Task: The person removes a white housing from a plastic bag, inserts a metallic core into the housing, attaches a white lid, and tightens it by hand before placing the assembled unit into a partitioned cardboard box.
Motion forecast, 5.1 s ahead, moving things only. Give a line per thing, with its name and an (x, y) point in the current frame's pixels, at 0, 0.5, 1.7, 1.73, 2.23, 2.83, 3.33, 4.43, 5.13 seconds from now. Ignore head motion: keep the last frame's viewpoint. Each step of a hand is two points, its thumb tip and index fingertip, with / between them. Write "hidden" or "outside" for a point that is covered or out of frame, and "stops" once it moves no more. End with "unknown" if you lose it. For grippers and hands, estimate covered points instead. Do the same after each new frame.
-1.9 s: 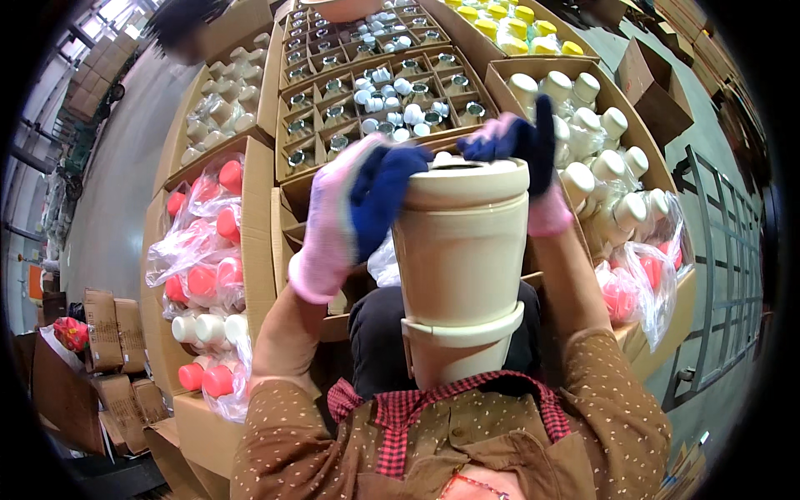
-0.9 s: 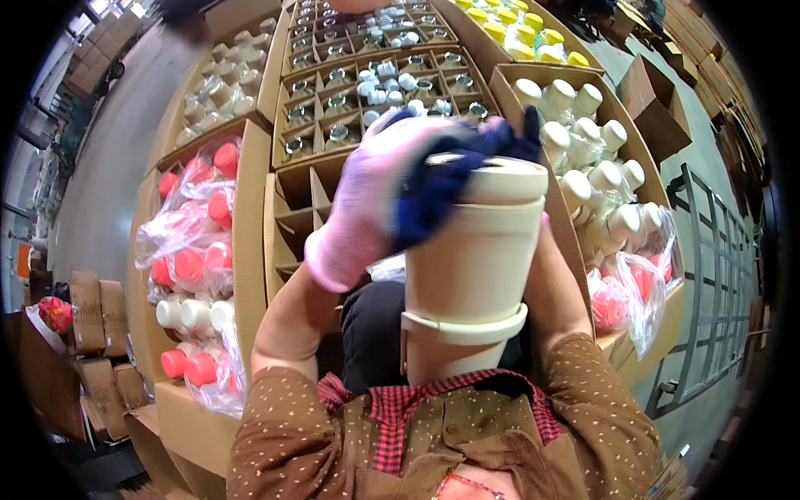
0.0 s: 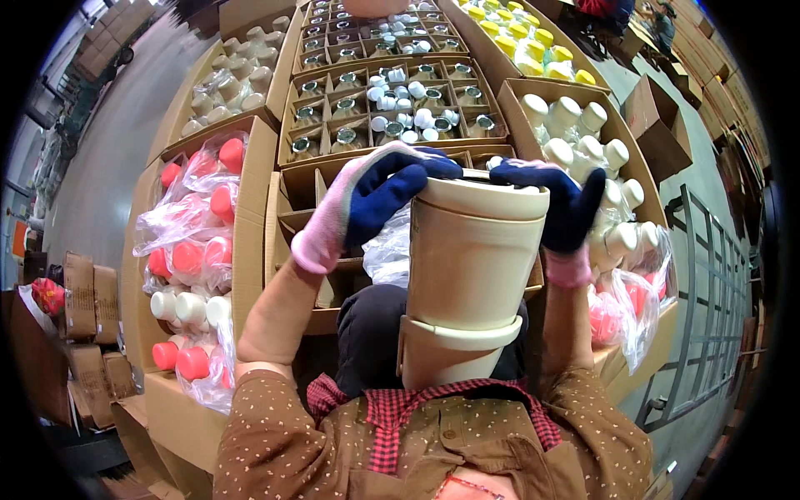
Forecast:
cream thermos housing: (469, 285) (473, 317) (483, 273) (483, 273) (457, 258) (460, 272) (464, 331) (562, 268) (596, 258)
cream threaded base lid: (480, 192) (520, 208) (499, 190) (499, 190) (499, 183) (506, 201) hidden hidden hidden
clear plastic bag: (389, 250) (389, 250) (402, 195) (404, 198) (499, 204) (460, 247) (512, 280) (555, 279) (606, 281)
cream thermos housing: (612, 246) (612, 246) (612, 246) (612, 246) (612, 246) (612, 246) (612, 246) (612, 246) (684, 258)
clear plastic bag: hidden hidden hidden hidden hidden hidden (599, 255) (599, 255) (663, 246)
left hand: (444, 172)/(456, 168) (543, 213)/(540, 180) (392, 137)/(387, 135) (403, 127)/(400, 127) (389, 213)/(403, 204) (411, 396)/(456, 374) (509, 263)/(544, 235) (561, 294)/(578, 290) (551, 267)/(562, 265)
right hand: (600, 163)/(517, 176) (566, 154)/(508, 157) (446, 182)/(435, 166) (440, 182)/(430, 163) (444, 372)/(441, 364) (470, 421)/(450, 416) (490, 378)/(528, 328) (587, 257)/(582, 262) (673, 319)/(662, 309)

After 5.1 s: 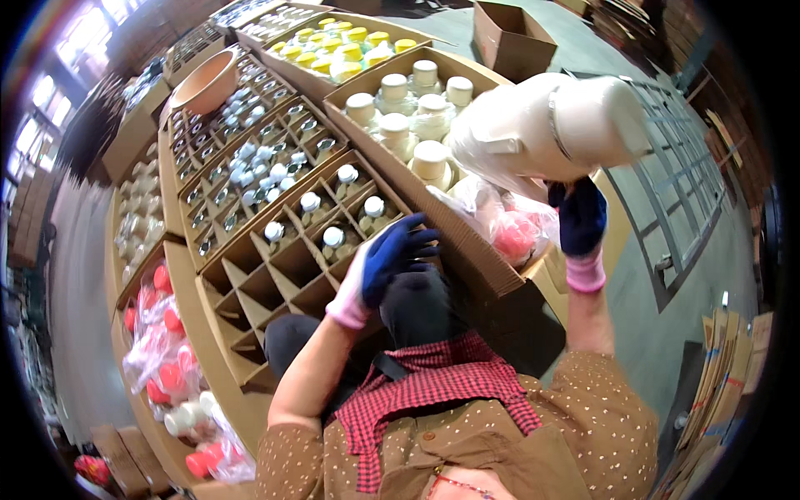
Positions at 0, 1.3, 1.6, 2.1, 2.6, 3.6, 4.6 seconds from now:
cream thermos housing: (538, 129) (349, 293) (349, 293) (307, 277) (313, 282) (342, 292) (342, 292)
cream threaded base lid: hidden (292, 226) (292, 226) (280, 222) (293, 215) (308, 221) (354, 197)
clear plastic bag: (512, 135) (282, 164) (269, 307) (261, 300) stops
silver vacuum flask liner: (278, 239) (278, 239) (278, 239) hidden hidden (287, 237) (278, 192)
left hand: (397, 230)/(419, 220) (232, 206)/(230, 180) (281, 302)/(288, 289) (180, 237)/(238, 179) (251, 225)/(252, 200) (268, 226)/(272, 215) (232, 207)/(242, 192)
right hand: (572, 189)/(556, 189) (301, 163)/(288, 173) (301, 165)/(292, 173) (305, 175)/(282, 184) (310, 172)/(293, 174) (318, 225)/(318, 222) (355, 186)/(326, 178)

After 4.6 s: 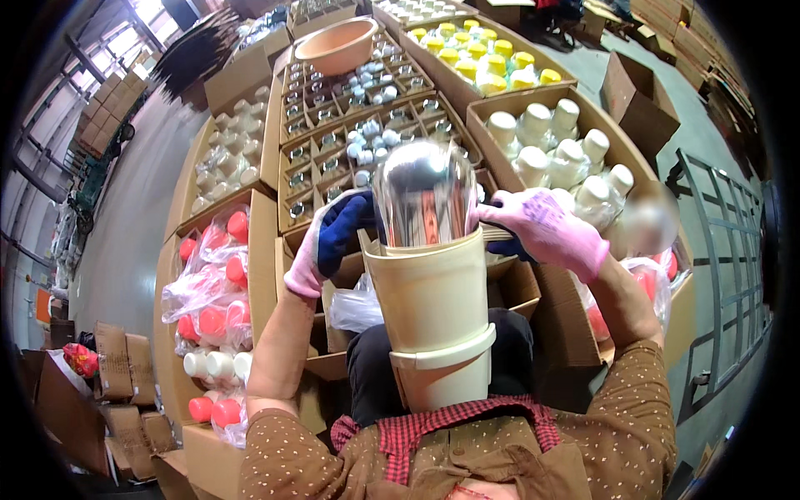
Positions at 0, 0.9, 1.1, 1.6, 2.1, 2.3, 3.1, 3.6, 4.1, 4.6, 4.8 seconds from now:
cream thermos housing: (434, 319) (434, 319) (434, 319) (434, 319) (434, 319) (434, 319) (442, 308) (430, 316) (447, 321) (440, 322) (447, 329)
cream threaded base lid: (495, 231) (448, 160) (397, 158) (377, 155) (395, 157) (419, 215) (438, 218) (421, 236) (459, 225) (426, 240) (476, 235)
silver vacuum flask liner: (425, 200) hidden hidden hidden (422, 242) hidden hidden hidden hidden hidden hidden
left hand: (364, 196)/(374, 180) (391, 156)/(415, 126) (370, 189)/(348, 137) (361, 196)/(309, 149) (364, 198)/(333, 147) (362, 234)/(400, 193) (423, 217)/(422, 196) (382, 220)/(398, 221) (426, 224)/(428, 205) (375, 230)/(391, 223) (438, 247)/(442, 217)
right hand: (501, 221)/(476, 202) (518, 132)/(510, 99) (451, 173)/(453, 113) (425, 208)/(421, 148) (511, 152)/(477, 134) (472, 178)/(427, 179) (482, 154)/(438, 178) (491, 167)/(429, 206) (476, 166)/(442, 187) (522, 173)/(458, 207) (494, 176)/(440, 205)

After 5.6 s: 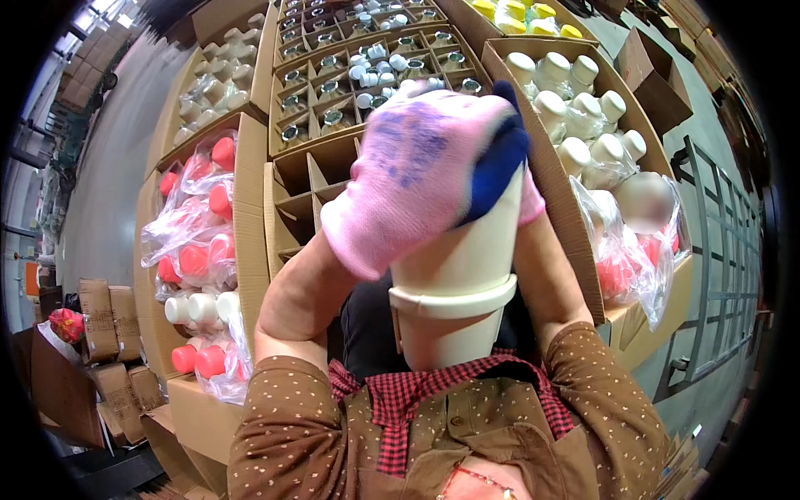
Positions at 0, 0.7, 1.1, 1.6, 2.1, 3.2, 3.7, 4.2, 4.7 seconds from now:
cream thermos housing: (456, 262) (467, 263) (461, 266) (459, 264) (464, 258) (458, 248) (458, 248) (459, 260) (466, 277)
cream threaded base lid: (495, 161) (481, 163) (475, 165) (474, 155) (476, 166) (456, 151) (456, 151) (458, 148) hidden
clear plastic bag: (365, 237) (365, 237) (365, 237) (365, 237) (365, 237) (470, 109) (466, 120) (468, 193) (512, 176)
left hand: (522, 146)/(494, 130) (459, 148)/(476, 140) (458, 164)/(471, 138) (495, 152)/(489, 119) (398, 149)/(394, 121) (380, 132)/(384, 111) (386, 86)/(389, 86) (365, 254)/(378, 229) (402, 275)/(415, 267)
right hand: (524, 102)/(487, 111) (545, 95)/(483, 111) (538, 92)/(478, 123) (518, 88)/(454, 114) (522, 100)/(460, 133) (496, 92)/(485, 76) (456, 75)/(445, 38) (531, 221)/(531, 184) (496, 279)/(500, 244)

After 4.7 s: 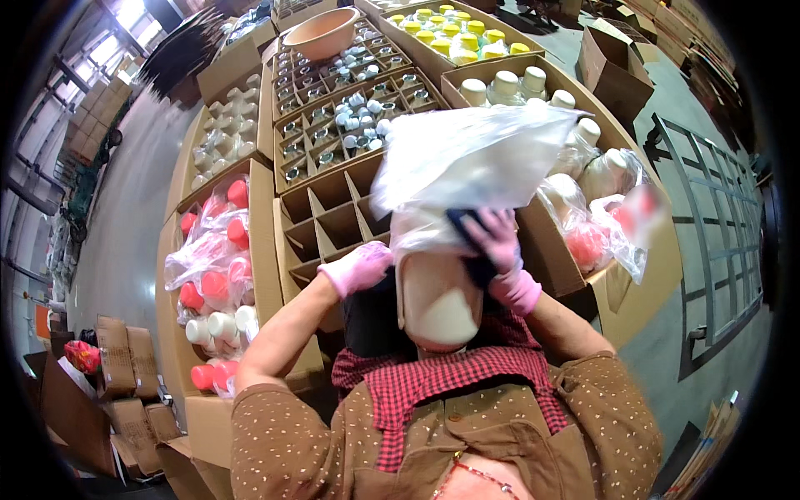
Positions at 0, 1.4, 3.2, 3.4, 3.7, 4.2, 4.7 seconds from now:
cream thermos housing: (440, 256) (555, 207) (584, 179) stops
clear plastic bag: (462, 169) (582, 155) (573, 172) stops
cream thermos housing: hidden (632, 173) (631, 128) (508, 198) (461, 239) (393, 243) (412, 244)
cream threaded base lid: hidden hidden (549, 94) (466, 110) (455, 112) (418, 151) (392, 179)
clear plastic bag: hidden hidden (617, 124) (494, 161) (462, 218) (387, 194) (370, 218)
left hand: (391, 265)/(402, 260) (571, 189)/(579, 179) (491, 189)/(522, 197) (427, 171)/(481, 166) (423, 211)/(434, 181) (394, 210)/(372, 162) (356, 193)/(370, 188)
right hand: (457, 245)/(449, 211) (608, 233)/(588, 205) (660, 205)/(659, 175) (558, 241)/(556, 209) (493, 103)/(476, 88) (377, 172)/(374, 153) (408, 166)/(394, 176)

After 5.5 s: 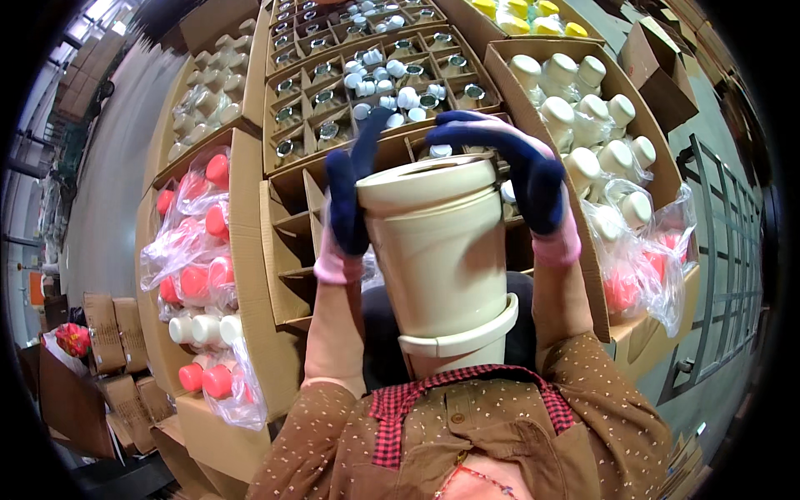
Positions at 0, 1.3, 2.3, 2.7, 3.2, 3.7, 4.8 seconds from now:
cream threaded base lid: (428, 184) (352, 180) (379, 149) (366, 155) (349, 164) (339, 105) (436, 182)
silver vacuum flask liner: hidden (446, 200) (333, 71) (415, 123) (409, 206) (429, 195) hidden
left hand: (321, 136)/(383, 105) (311, 208)/(337, 200) (330, 81)/(358, 72) (361, 175)/(370, 153) (317, 172)/(313, 148) (277, 129)/(271, 108) (383, 182)/(410, 156)
right hand: (488, 154)/(444, 134) (440, 206)/(440, 197) (451, 88)/(467, 76) (489, 126)/(476, 91) (423, 200)/(425, 179) (427, 137)/(394, 88) (469, 162)/(443, 145)

